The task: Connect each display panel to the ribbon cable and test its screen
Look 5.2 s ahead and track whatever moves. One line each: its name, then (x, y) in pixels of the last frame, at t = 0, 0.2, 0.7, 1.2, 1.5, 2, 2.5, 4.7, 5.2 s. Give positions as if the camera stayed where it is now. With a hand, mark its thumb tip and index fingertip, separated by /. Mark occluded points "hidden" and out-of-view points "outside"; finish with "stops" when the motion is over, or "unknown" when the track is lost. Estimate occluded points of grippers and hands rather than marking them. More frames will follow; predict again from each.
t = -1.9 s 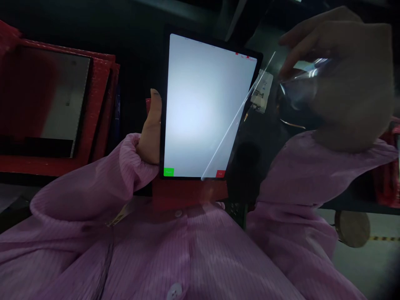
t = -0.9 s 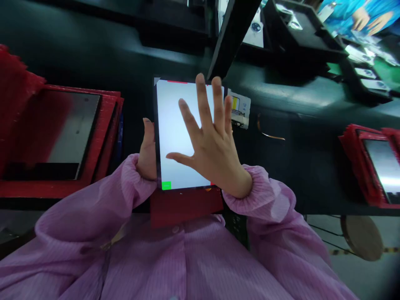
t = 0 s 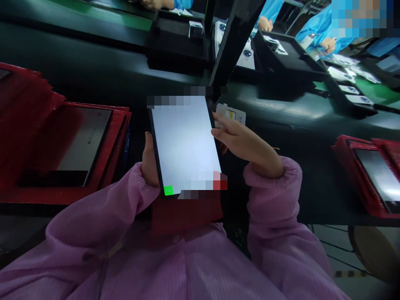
display panel with silver back: (186, 145) (193, 145) (204, 175) (196, 176) (197, 176) (198, 177) (190, 175) hidden hidden
long orange ribbon cable: hidden hidden hidden (232, 166) (232, 166) (232, 166) (232, 166) (243, 175) (223, 157)
left hand: (148, 129)/(177, 130) (150, 128)/(182, 132) (185, 168)/(189, 136) (182, 172)/(194, 142) (181, 172)/(196, 143) (182, 173)/(197, 142) (179, 175)/(189, 148) unknown
right hand: (212, 131)/(206, 116) (215, 130)/(204, 111) (202, 158)/(191, 140) (237, 123)/(226, 119) (228, 125)/(220, 117) (225, 124)/(217, 120) (255, 134)/(246, 128) (279, 193)/(249, 181) (229, 212)/(239, 193)

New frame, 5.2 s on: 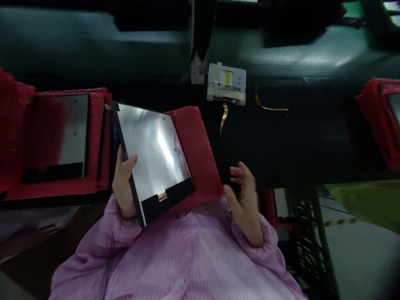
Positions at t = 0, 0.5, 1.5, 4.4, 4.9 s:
display panel with silver back: hidden (175, 159) (170, 150) hidden hidden
red bubble-wrap sleeve: (194, 154) (194, 154) (167, 165) hidden hidden
right hand: (228, 184)/(239, 164) (213, 178)/(211, 160) (206, 177)/(210, 162) unknown

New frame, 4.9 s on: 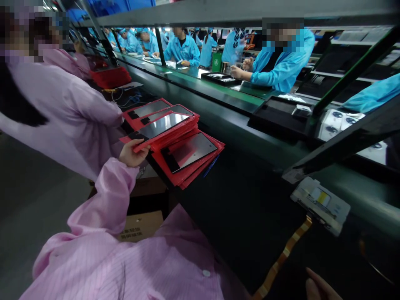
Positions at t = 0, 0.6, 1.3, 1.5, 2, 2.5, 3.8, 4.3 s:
display panel with silver back: (161, 125) (219, 174) (242, 210) (241, 210) (240, 205) stops
red bubble-wrap sleeve: (160, 132) (222, 192) (243, 221) (240, 218) (240, 211) stops
blue marker pen: (210, 167) (210, 167) (210, 167) (210, 167) (215, 166) (230, 224) outside (262, 260)
left hand: (141, 136)/(144, 138) (209, 209)/(216, 217) (223, 256)/(222, 261) (214, 191)/(211, 188) (208, 172)/(211, 174) (217, 231)/(222, 230) (223, 285)/(210, 291) (215, 219)/(204, 221)

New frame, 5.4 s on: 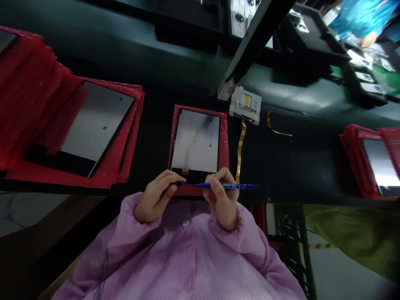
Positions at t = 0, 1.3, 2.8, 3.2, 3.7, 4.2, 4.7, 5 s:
long orange ribbon cable: (239, 160) (239, 160) (250, 158) (236, 144) (240, 150) (241, 149) (246, 141) (284, 117)
blue marker pen: (225, 186) (238, 203) (152, 137) stops
left hand: (175, 186)/(185, 182) (212, 229)/(213, 196) (198, 191)/(198, 171) (207, 188)/(206, 172) (206, 188)/(209, 179) (210, 188)/(204, 175) (208, 191)/(210, 173) (208, 194)/(212, 180)
right hand: (211, 175)/(214, 184) (214, 205)/(200, 187) (243, 188)/(233, 187) (217, 159)/(212, 156) (216, 165)/(210, 163) (215, 167)/(214, 166) (236, 155)/(233, 156) (265, 142)/(262, 140)

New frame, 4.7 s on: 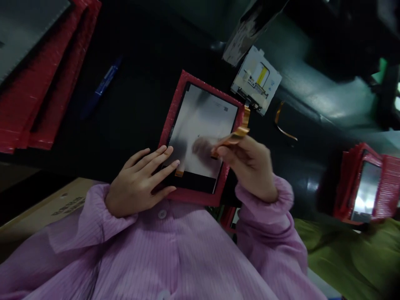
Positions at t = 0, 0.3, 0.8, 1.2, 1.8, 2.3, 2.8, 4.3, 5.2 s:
long orange ribbon cable: (241, 132) (320, 107) (225, 144) (226, 146) (225, 145) (225, 145) stops
left hand: (173, 183)/(180, 162) (171, 187)/(181, 171) (182, 184)/(189, 167) (177, 182)/(188, 180) (177, 182)/(188, 179) (177, 182)/(188, 179) (177, 182)/(189, 179) (177, 180)/(193, 177) (178, 182)/(195, 176)
right hand: (218, 149)/(213, 148) (268, 139)/(266, 135) (197, 163)/(190, 162) (198, 168)/(190, 168) (197, 169)/(190, 169) (197, 168)/(190, 169) (198, 169)/(189, 170) (201, 170)/(189, 175) (210, 173)/(204, 160)

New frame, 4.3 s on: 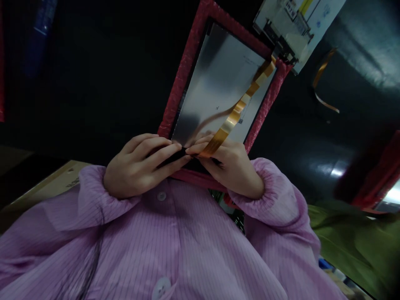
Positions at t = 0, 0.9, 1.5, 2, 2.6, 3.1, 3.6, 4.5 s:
display panel with silver back: (221, 93) (221, 93) (216, 113) (220, 116) (268, 125) (226, 122) (208, 124) (212, 138)
long orange ribbon cable: (234, 115) (237, 118) (244, 115) (254, 127) (246, 129) (243, 130) stops
left hand: (173, 162)/(190, 159) (172, 164)/(194, 157) (171, 158)/(164, 122) (133, 142)/(140, 118) (149, 166)/(155, 136) unknown
right hand: (200, 151)/(184, 157) (211, 155)/(204, 138) (184, 169)/(208, 136) (191, 164)/(211, 136) (191, 159)/(195, 146) (181, 186)/(212, 161) (326, 126)/(308, 100) outside

